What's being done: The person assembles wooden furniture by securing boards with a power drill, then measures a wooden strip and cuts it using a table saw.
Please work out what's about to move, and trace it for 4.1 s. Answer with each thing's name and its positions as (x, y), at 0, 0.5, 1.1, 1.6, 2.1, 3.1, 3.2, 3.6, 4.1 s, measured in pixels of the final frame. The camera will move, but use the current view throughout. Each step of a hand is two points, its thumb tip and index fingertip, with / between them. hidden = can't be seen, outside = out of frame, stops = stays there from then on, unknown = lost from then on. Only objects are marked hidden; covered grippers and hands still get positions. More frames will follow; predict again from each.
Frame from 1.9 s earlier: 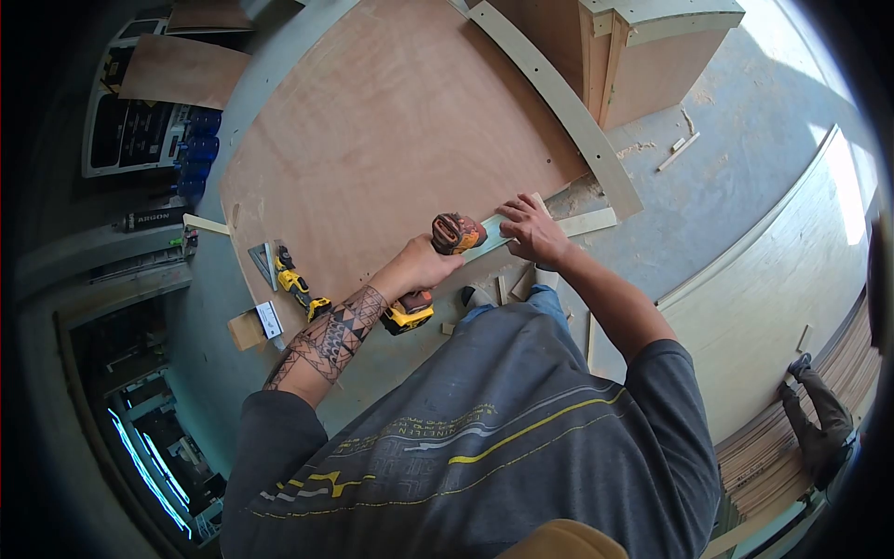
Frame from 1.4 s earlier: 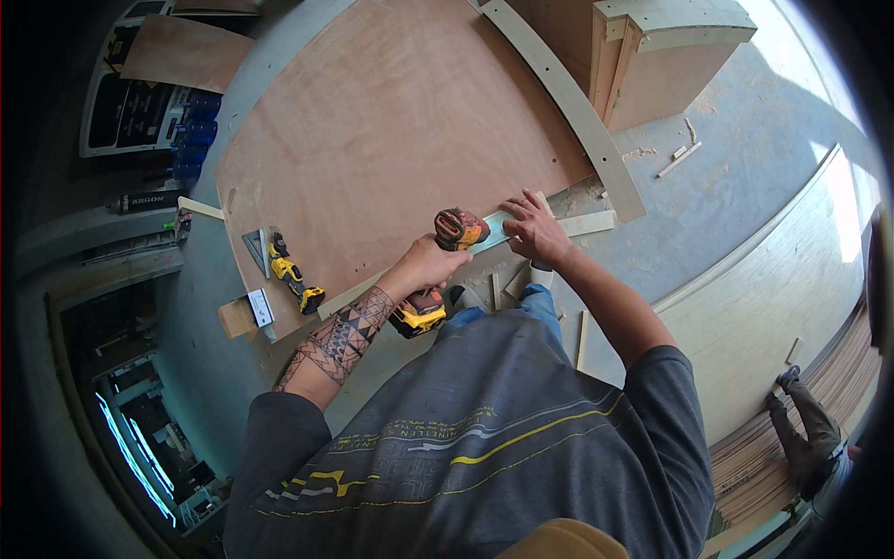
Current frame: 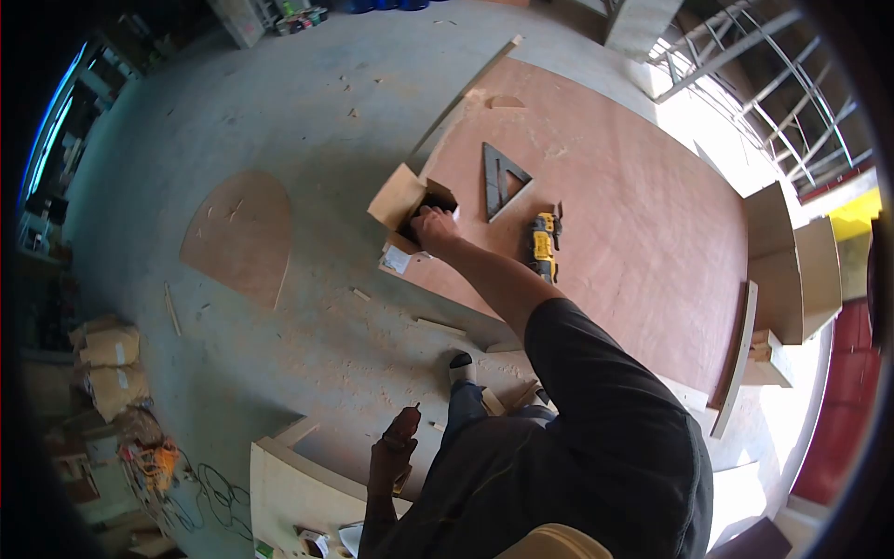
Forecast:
orange and yellow cordless drill: (401, 437) (468, 401) (605, 413) (613, 401) (641, 382) (636, 379) (637, 380) (638, 385) (577, 352)
left hand: (414, 442)/(401, 434) (483, 407)/(475, 398) (615, 425)/(611, 405) (622, 413)/(615, 400) (648, 393)/(636, 388) (644, 389)/(633, 380) (644, 390)/(632, 383) (643, 395)/(633, 395) (591, 357)/(581, 351)
right hand: (417, 230)/(415, 227) (560, 304)/(558, 305) (637, 400)/(633, 397) (629, 386)/(626, 383) (636, 377)/(633, 374) unknown

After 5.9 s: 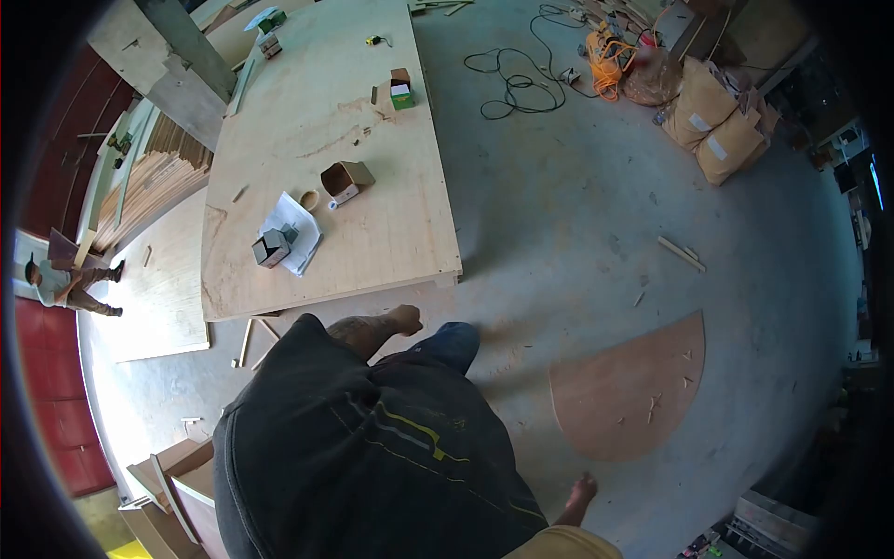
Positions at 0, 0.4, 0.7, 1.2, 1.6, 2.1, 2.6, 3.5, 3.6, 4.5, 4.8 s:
yellow and black tape measure: (374, 41) (374, 41) (374, 41) (374, 41) (374, 41) (374, 41) outside outside outside outside outside
left hand: (422, 327)/(412, 327) (425, 261)/(419, 266) (459, 182)/(452, 187) (443, 42)/(436, 47) (408, 54)/(401, 59) (396, 45)/(390, 49) outside outside outside outside outside
right hand: (592, 465)/(587, 472) (624, 293)/(628, 293) (599, 264)/(598, 272) (589, 162)/(589, 169) (510, 12)/(513, 16) (558, 28)/(559, 32) (509, 3)/(510, 10) outside outside outside outside

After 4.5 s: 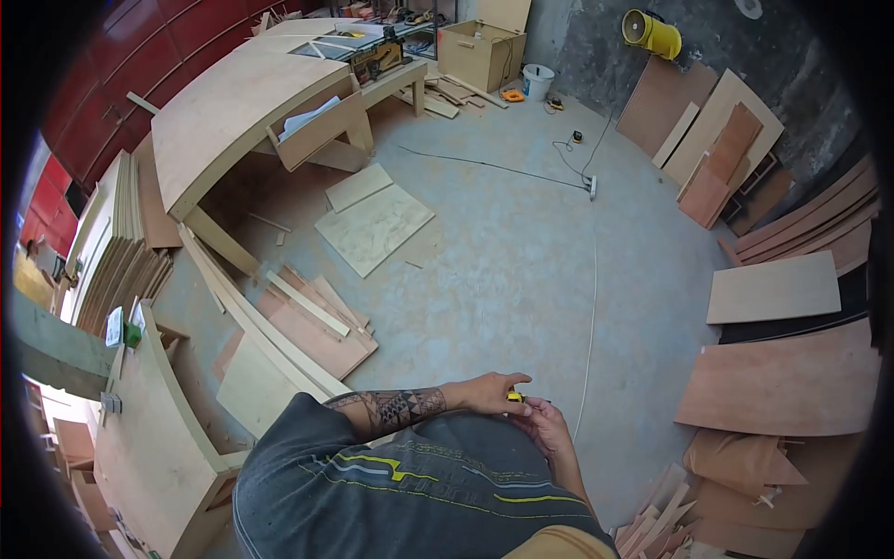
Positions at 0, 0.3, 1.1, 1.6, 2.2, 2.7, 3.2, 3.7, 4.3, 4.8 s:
yellow and black tape measure: (515, 398) (546, 294) (446, 127) (426, 71) (343, 42) (318, 47) stops
metal table saw fence: (339, 46) (339, 46) (339, 46) (339, 46) (339, 46) (339, 46) (339, 46) (359, 47) (362, 43) (363, 39)
left hand: (529, 409)/(526, 380) (550, 310)/(552, 293) (449, 135)/(448, 141) (429, 76)/(427, 79) (347, 40)/(344, 43) (319, 49)/(316, 52) stops
right hand: (525, 406)/(522, 402) (552, 314)/(553, 313) (502, 110)/(507, 111) (496, 65)/(491, 73) (440, 38)/(431, 47) (417, 37)/(403, 41) (409, 53)/(407, 59) (402, 54)/(397, 55) stops

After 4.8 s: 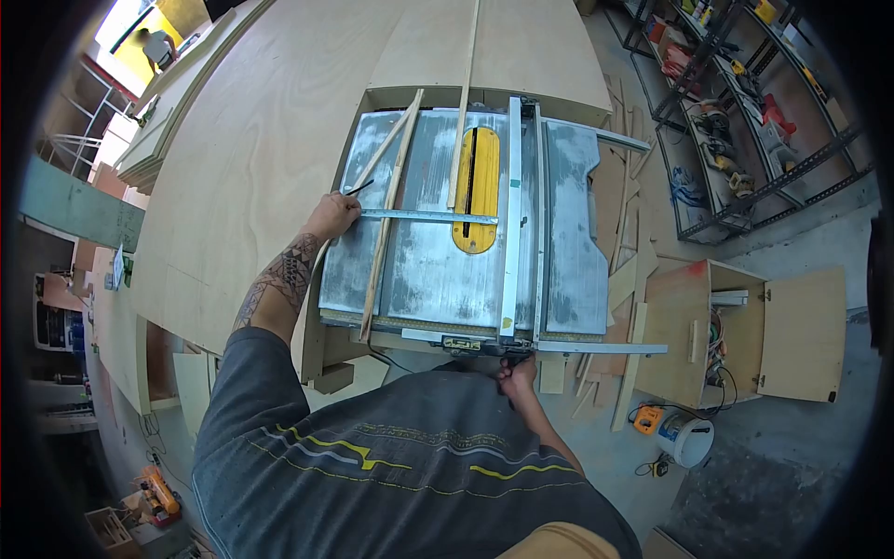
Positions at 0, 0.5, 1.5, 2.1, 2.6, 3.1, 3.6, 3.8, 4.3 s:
yellow and black tape measure: (348, 211) (353, 212) (353, 214) (352, 214) (353, 214) (353, 214) (342, 215) (268, 255) (246, 325)
left hand: (358, 208)/(356, 209) (364, 211)/(363, 210) (362, 212)/(361, 210) (362, 212)/(362, 211) (362, 212)/(361, 212) (362, 211)/(361, 212) (349, 217)/(350, 204) (276, 248)/(257, 233) (245, 262)/(215, 260)
right hand: (531, 348)/(512, 353) (524, 348)/(509, 353) (535, 346)/(511, 353) (532, 348)/(511, 354) (534, 347)/(511, 353) (535, 347)/(510, 354) (545, 347)/(526, 347) (580, 346)/(581, 340) (582, 336)/(576, 326)

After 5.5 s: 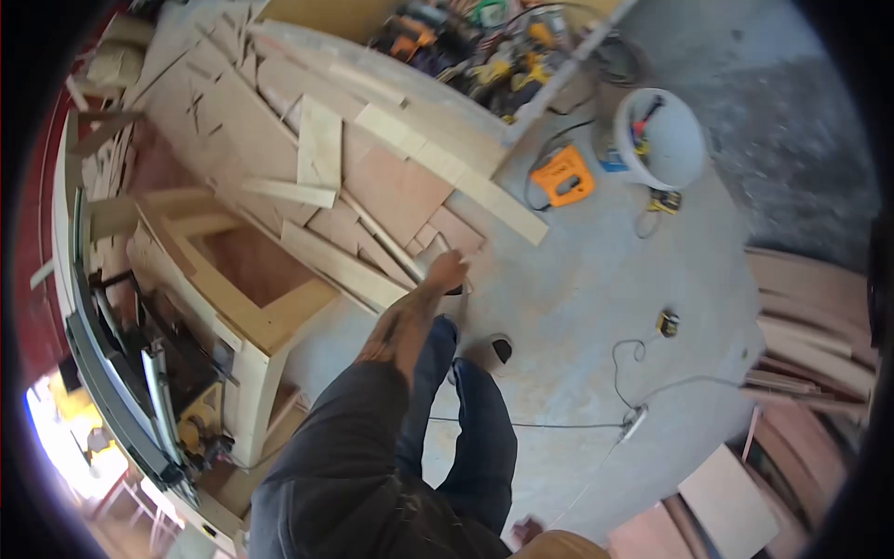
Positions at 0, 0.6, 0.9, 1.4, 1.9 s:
long pale plywood strip: (454, 172) (459, 178) (455, 227) (462, 338) (148, 224)
left hand: (466, 262)/(465, 258) (488, 204)/(481, 197) (473, 261)/(473, 254) (483, 437)/(482, 427) (233, 473)/(236, 470)
right hand: (527, 520)/(524, 516) (511, 503)/(507, 504) (562, 435)/(559, 429) (598, 467)/(571, 451) (534, 525)/(518, 468)

